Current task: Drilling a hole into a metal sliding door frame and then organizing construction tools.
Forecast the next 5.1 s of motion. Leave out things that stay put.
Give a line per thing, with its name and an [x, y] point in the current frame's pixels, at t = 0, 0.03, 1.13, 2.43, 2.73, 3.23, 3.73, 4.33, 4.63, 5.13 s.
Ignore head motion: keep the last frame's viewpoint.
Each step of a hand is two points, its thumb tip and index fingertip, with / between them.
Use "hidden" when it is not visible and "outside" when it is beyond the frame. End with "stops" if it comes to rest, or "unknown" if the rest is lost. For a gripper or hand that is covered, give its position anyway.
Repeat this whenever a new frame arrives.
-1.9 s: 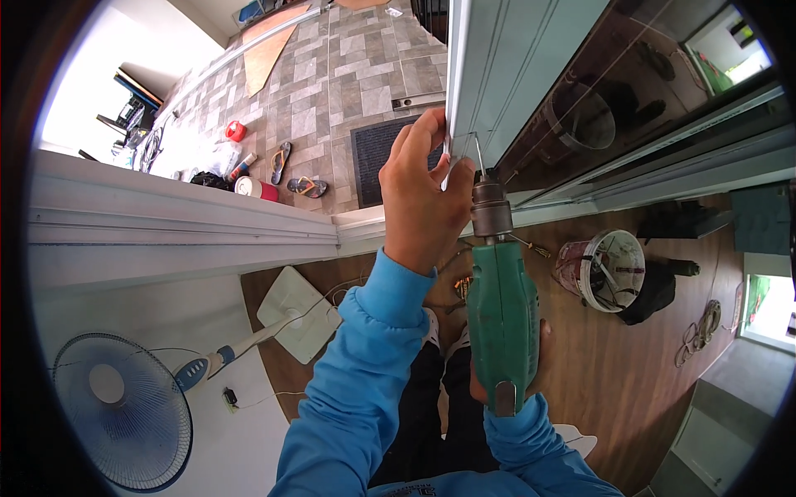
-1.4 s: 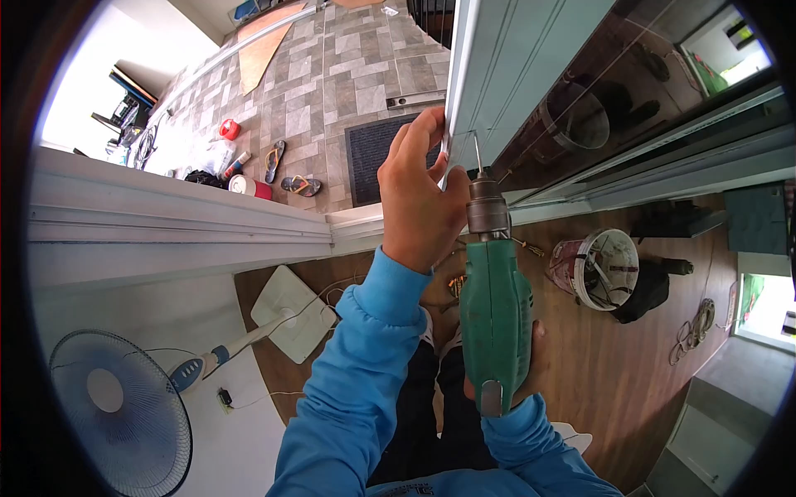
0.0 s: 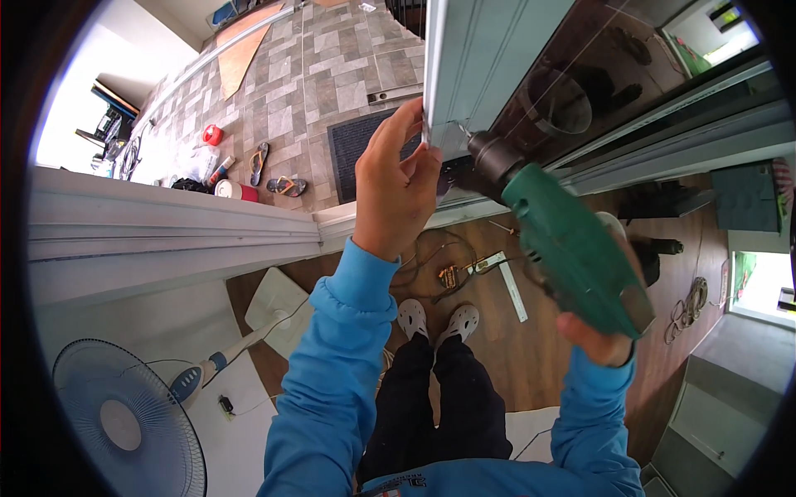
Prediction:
green electric drill: [566, 242] [564, 247] [585, 209] [497, 281] [495, 282] [496, 286] [495, 287] [496, 293] stops
left hand: [436, 147]/[422, 98] [436, 146]/[424, 99] [446, 148]/[423, 102] [470, 137]/[420, 96] [466, 137]/[424, 100] [468, 136]/[425, 99] [462, 136]/[428, 100] [424, 152]/[427, 103] [418, 156]/[429, 106] [416, 156]/[429, 105]
right hand: [570, 313]/[607, 229] [562, 321]/[606, 236] [594, 278]/[589, 215] [491, 319]/[527, 281] [491, 317]/[527, 284] [491, 319]/[525, 288] [492, 318]/[520, 285] [532, 312]/[495, 294] [539, 313]/[496, 289] [536, 311]/[489, 297]

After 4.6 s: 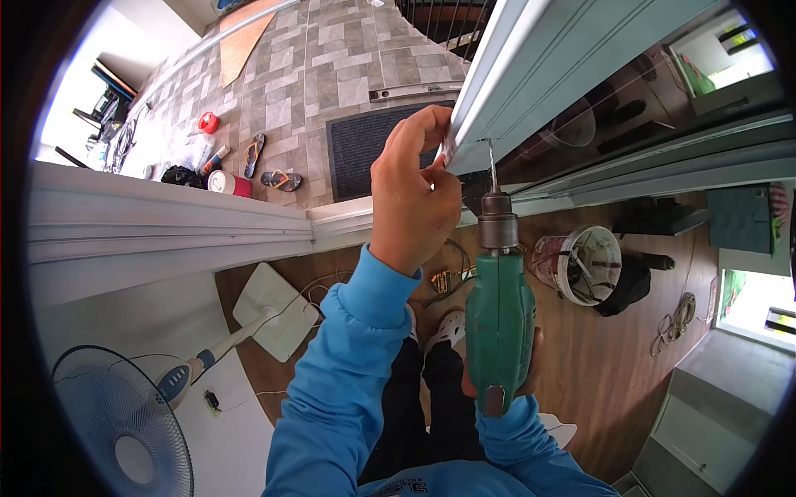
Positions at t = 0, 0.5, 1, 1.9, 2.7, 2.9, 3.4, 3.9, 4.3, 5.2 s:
green electric drill: [500, 313] [497, 315] [488, 317] [492, 333] [556, 276] [586, 230] [592, 210] [519, 296] [500, 304] [511, 307]
left hand: [433, 174]/[450, 121] [430, 173]/[449, 120] [431, 172]/[448, 119] [459, 156]/[425, 103] [448, 158]/[432, 108] [453, 161]/[434, 109] [455, 161]/[435, 108] [481, 152]/[445, 115] [481, 150]/[444, 117] [476, 157]/[452, 114]
right hand: [540, 335]/[499, 310] [538, 334]/[490, 316] [518, 354]/[491, 327] [472, 384]/[523, 347] [556, 339]/[597, 259] [594, 304]/[604, 226] [605, 287]/[597, 215] [498, 356]/[536, 310] [483, 351]/[514, 310] [479, 358]/[537, 316]

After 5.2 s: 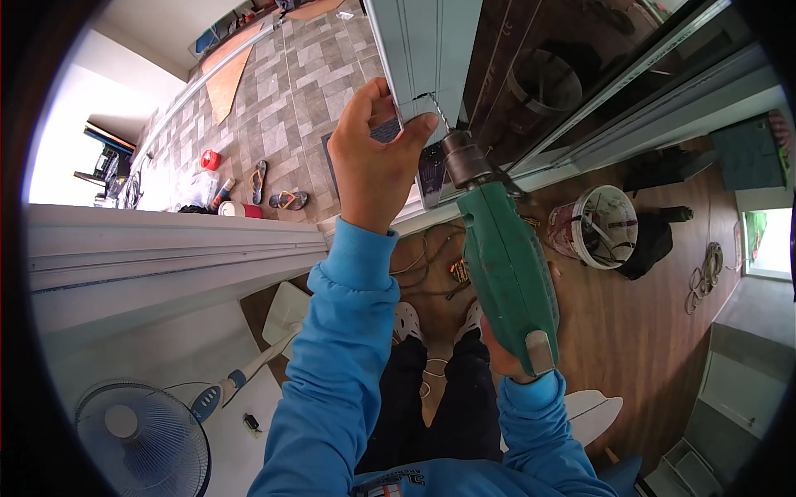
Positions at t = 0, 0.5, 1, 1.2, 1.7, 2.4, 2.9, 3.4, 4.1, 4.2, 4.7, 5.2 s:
green electric drill: [506, 261] [505, 262] [492, 268] [486, 270] [481, 272] [474, 251] [544, 235] [581, 154] [456, 253] [432, 258] [367, 248] [389, 247]
left hand: [433, 118]/[402, 86] [432, 118]/[401, 87] [428, 120]/[404, 86] [434, 119]/[402, 88] [433, 118]/[402, 87] [426, 117]/[398, 84] [429, 122]/[401, 86] [425, 122]/[400, 85] [409, 133]/[396, 90] [406, 135]/[396, 90] [415, 143]/[403, 94] [413, 136]/[406, 95]
right hand: [483, 321]/[536, 267] [487, 313]/[535, 267] [516, 302]/[523, 270] [491, 320]/[530, 280] [480, 318]/[528, 281] [474, 308]/[517, 264] [551, 296]/[573, 238] [611, 223]/[602, 145] [409, 334]/[492, 260] [385, 329]/[475, 273] [312, 298]/[402, 278] [342, 306]/[436, 276]

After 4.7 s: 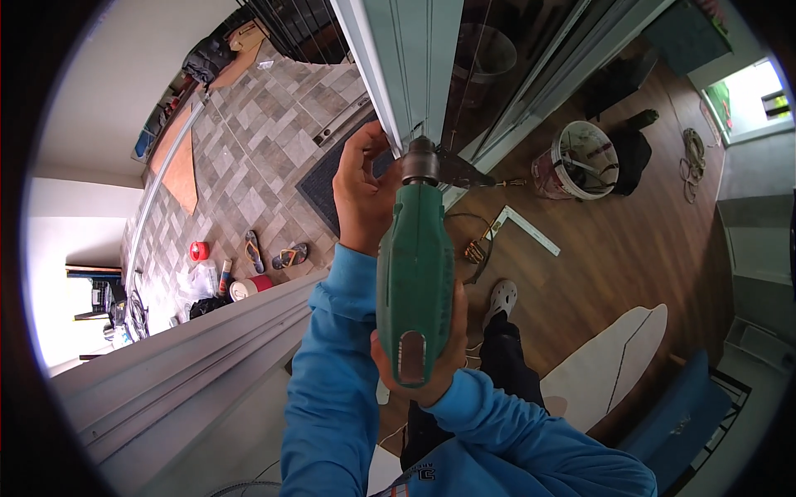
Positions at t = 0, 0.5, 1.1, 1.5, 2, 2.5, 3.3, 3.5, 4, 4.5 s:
green electric drill: [415, 271] [438, 262] [443, 261] [442, 262] [444, 263] [437, 253] [510, 314] [535, 334] [536, 354] [516, 322]
left hand: [411, 164]/[383, 125] [407, 159]/[387, 126] [406, 157]/[390, 123] [408, 157]/[388, 125] [415, 158]/[385, 123] [415, 155]/[383, 123] [494, 250]/[510, 256] [516, 276]/[518, 292] [516, 314]/[516, 328] [502, 313]/[498, 318]
right hand: [383, 333]/[459, 282] [417, 327]/[489, 269] [422, 339]/[494, 264] [423, 346]/[493, 264] [417, 344]/[494, 260] [423, 340]/[491, 257] [513, 343]/[541, 315] [544, 346]/[553, 330] [557, 380]/[536, 319] [522, 343]/[516, 301]

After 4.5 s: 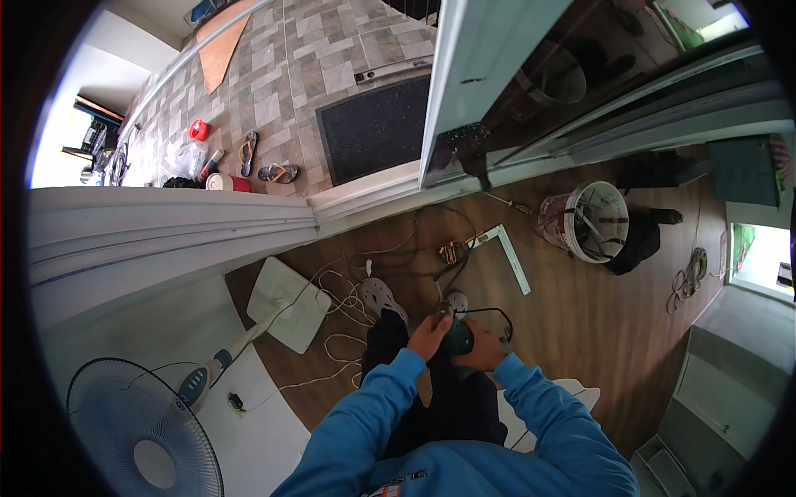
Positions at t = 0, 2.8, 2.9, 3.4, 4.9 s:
right hand: [453, 361]/[467, 318] outside outside [134, 42]/[138, 39] [78, 174]/[81, 170]

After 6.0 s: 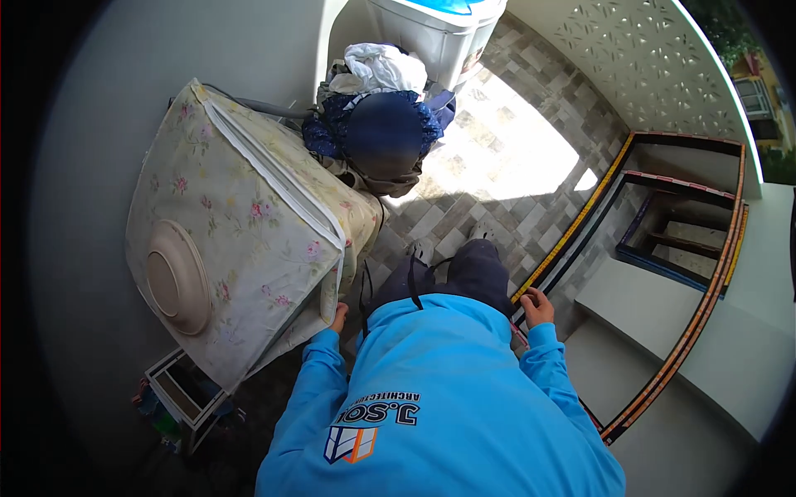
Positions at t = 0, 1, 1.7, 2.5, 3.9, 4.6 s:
power plug with black cord: hidden [294, 113] [297, 130] [298, 129] [309, 79] [406, 477]
left hand: [345, 305]/[346, 305] [307, 104]/[308, 106] [300, 122]/[303, 127] [302, 124]/[304, 129] [309, 76]/[323, 84] [423, 480]/[403, 466]
right hand: [524, 297]/[529, 289] [600, 182]/[603, 180] [593, 172]/[598, 174] [572, 156]/[577, 155] [560, 125]/[560, 122] [457, 325]/[436, 334]

